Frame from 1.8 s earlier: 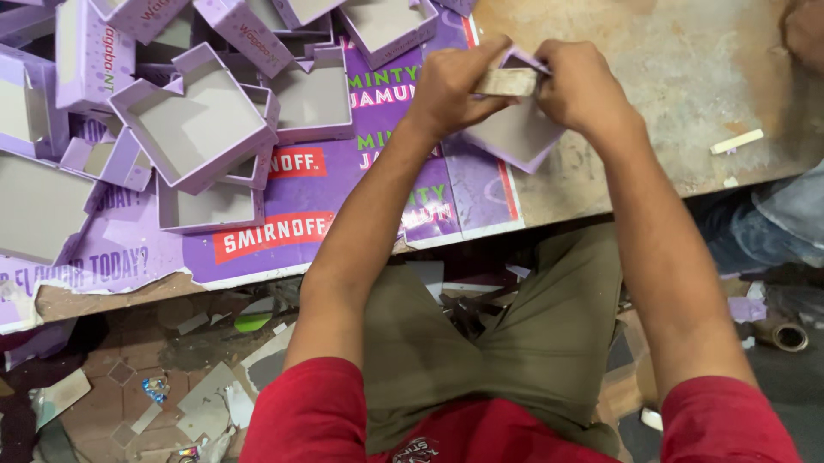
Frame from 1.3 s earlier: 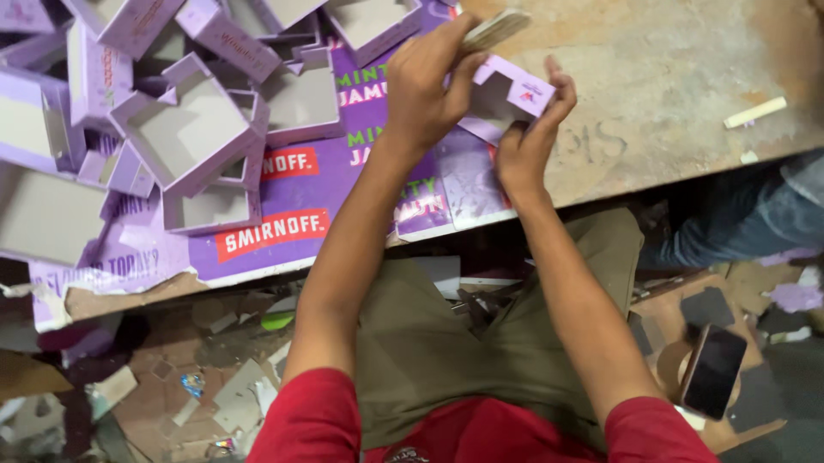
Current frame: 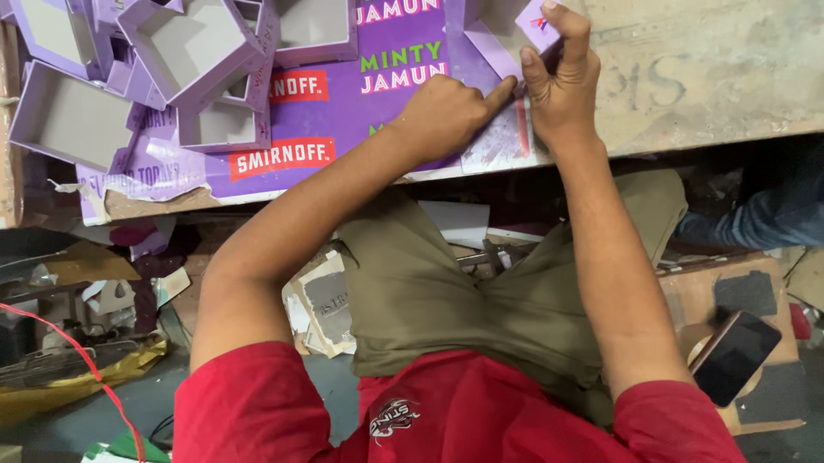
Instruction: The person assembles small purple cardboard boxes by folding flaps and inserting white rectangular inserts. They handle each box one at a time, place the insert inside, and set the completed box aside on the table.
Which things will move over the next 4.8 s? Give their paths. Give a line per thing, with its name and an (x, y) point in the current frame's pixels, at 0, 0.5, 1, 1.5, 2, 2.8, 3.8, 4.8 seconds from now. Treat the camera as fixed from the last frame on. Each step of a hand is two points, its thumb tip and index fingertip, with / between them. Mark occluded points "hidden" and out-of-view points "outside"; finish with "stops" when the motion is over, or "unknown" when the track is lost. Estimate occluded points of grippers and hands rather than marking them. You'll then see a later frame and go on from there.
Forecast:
flat cream folding stick: hidden hidden hidden (504, 93) hidden hidden (485, 49) (492, 114)
small purple cardboard box: (512, 31) (504, 47) (503, 32) (491, 25) (494, 36) (500, 81) (525, 83) (521, 73)
left hand: (474, 105)/(503, 66) (468, 98)/(492, 57) (451, 65)/(467, 26) (490, 115)/(505, 77) (452, 78)/(470, 34) (428, 111)/(443, 62) (439, 78)/(483, 40) (478, 122)/(505, 84)
right hand: (520, 51)/(548, 20) (521, 50)/(545, 23) (520, 65)/(544, 20) (514, 69)/(539, 18) (522, 69)/(540, 23) (555, 70)/(613, 16) (490, 138)/(537, 139) (493, 136)/(535, 133)

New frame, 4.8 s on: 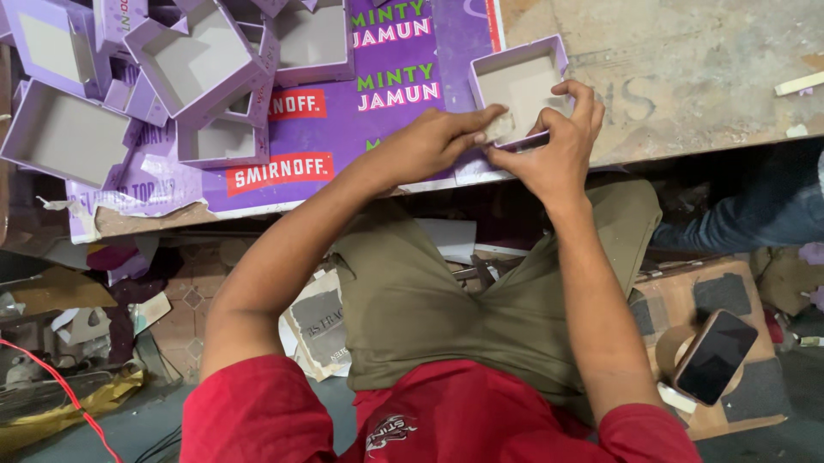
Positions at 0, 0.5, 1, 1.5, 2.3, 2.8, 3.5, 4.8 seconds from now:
flat cream folding stick: (496, 127) (488, 100) (472, 56) (514, 192) (528, 36) (547, 99) outside (449, 17)
small purple cardboard box: (521, 90) (522, 97) (518, 96) (519, 95) (523, 104) (525, 94) (515, 86) (488, 112)
left hand: (482, 135)/(507, 100) (469, 113)/(490, 75) (462, 72)/(477, 33) (491, 207)/(521, 172) (509, 48)/(530, 6) (526, 112)/(552, 75) outside (448, 20)/(440, 13)
right hand: (496, 150)/(536, 146) (496, 147)/(537, 146) (494, 147)/(535, 146) (491, 147)/(530, 141) (538, 130)/(521, 109) (538, 131)/(524, 114) (529, 128)/(518, 99) (504, 152)/(492, 128)

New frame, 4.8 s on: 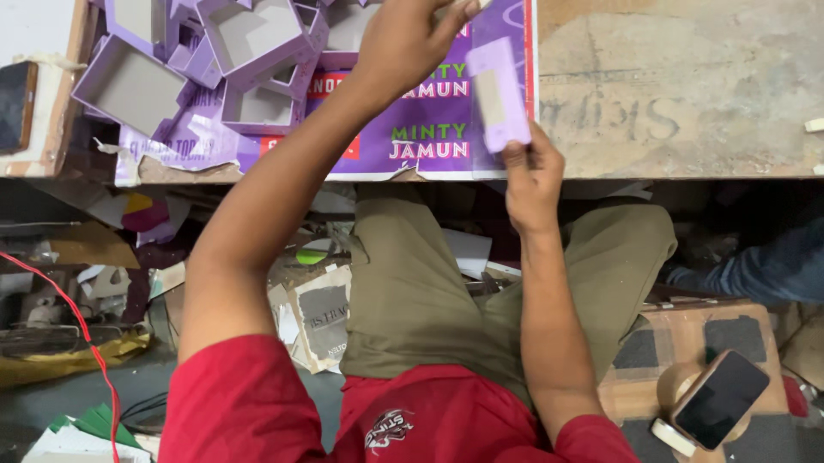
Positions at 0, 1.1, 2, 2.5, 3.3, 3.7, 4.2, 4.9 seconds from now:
flat cream folding stick: (476, 5) hidden (266, 50) (428, 61) outside outside outside outside
right hand: (507, 136)/(501, 116) (482, 175)/(492, 158) (482, 164)/(491, 146) (491, 57)/(488, 24) (464, 35)/(461, 27) outside outside (479, 8)/outside

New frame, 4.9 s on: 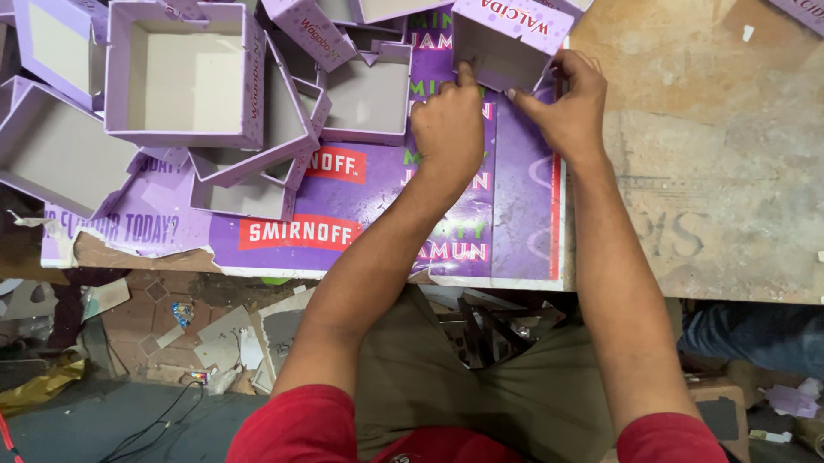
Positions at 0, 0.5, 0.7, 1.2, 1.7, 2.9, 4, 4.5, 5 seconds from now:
flat cream folding stick: (469, 67) (473, 65) (486, 65) (488, 62) (493, 63) (494, 65) (503, 50) (495, 37) (446, 28)
small purple cardboard box: (507, 42) (509, 43) (511, 43) (512, 42) (514, 42) (514, 44) (515, 44) (473, 44) (484, 41)
small purple cardboard box: (803, 10) (803, 10) (803, 10) (803, 10) (803, 10) (803, 10) (803, 10) (803, 10) (729, 96)
left hand: (463, 98)/(461, 63) (458, 94)/(459, 67) (465, 97)/(467, 83) (472, 98)/(469, 93) (471, 109)/(470, 93) (470, 114)/(472, 74) (488, 96)/(481, 60) (481, 76)/(475, 41) (462, 70)/(456, 34)
right hand: (515, 91)/(545, 66) (512, 93)/(544, 71) (512, 92)/(545, 72) (513, 92)/(545, 70) (512, 89)/(547, 69) (511, 92)/(549, 74) (509, 89)/(545, 65) (494, 98)/(522, 39) unknown

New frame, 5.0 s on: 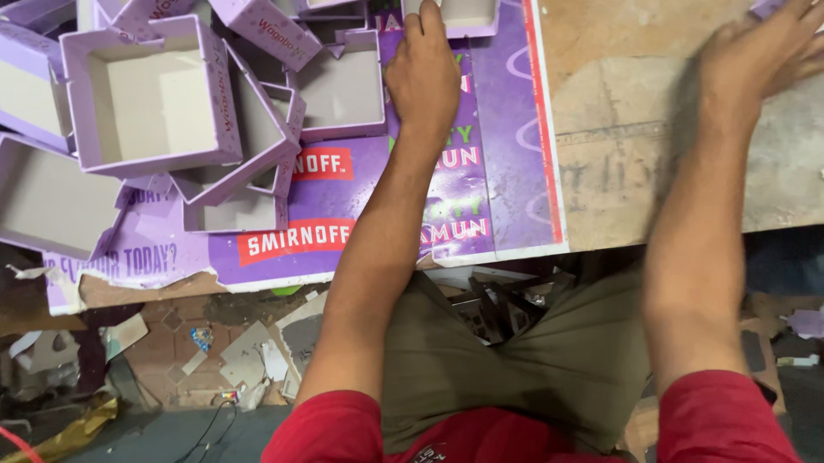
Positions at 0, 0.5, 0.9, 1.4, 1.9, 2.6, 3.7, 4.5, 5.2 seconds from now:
flat cream folding stick: (417, 5) (433, 11) (445, 16) (454, 37) (545, 172) (543, 152) hidden hidden hidden
small purple cardboard box: (720, 60) (673, 107) (644, 116) (600, 169) (600, 217) (610, 209) (585, 201) (581, 208) (598, 206)
left hand: (439, 46)/(428, 10) (439, 52)/(431, 16) (435, 51)/(431, 27) (439, 84)/(434, 51) (499, 191)/(515, 167) (515, 166)/(552, 139) (507, 209)/(549, 191) (508, 232)/(550, 211) (509, 217)/(555, 197)

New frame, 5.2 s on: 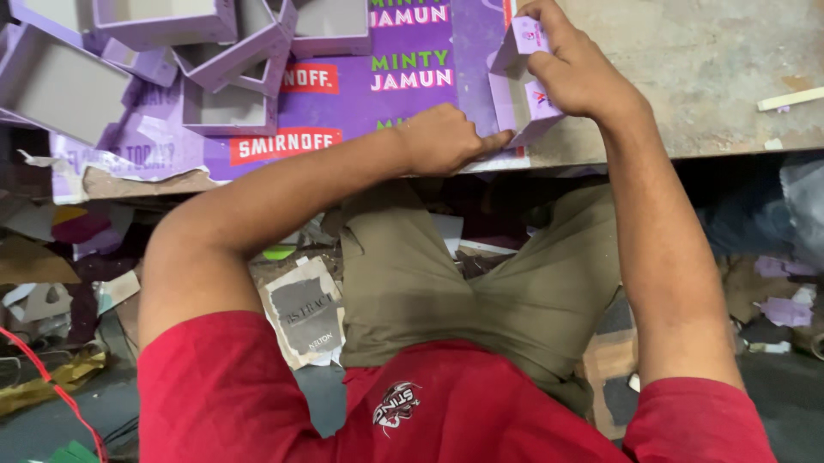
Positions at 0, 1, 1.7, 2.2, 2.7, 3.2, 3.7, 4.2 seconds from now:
flat cream folding stick: hidden (447, 143) (466, 143) (481, 144) (458, 46) (476, 46) (497, 146) (492, 109)
small purple cardboard box: (525, 82) (522, 90) (523, 84) (524, 89) (503, 85) (509, 82) stops
left hand: (468, 145)/(509, 125) (414, 167)/(445, 127) (469, 143)/(499, 110) (457, 168)/(468, 133) (412, 78)/(441, 39) (429, 73)/(460, 37) (453, 163)/(482, 124) (474, 120)/(488, 94)
right hand: (535, 61)/(521, 16) (556, 106)/(563, 76) (550, 114)/(566, 79) (569, 84)/(660, 12) (461, 136)/(483, 120) (471, 132)/(521, 121) (476, 127)/(524, 125) (480, 131)/(523, 127)

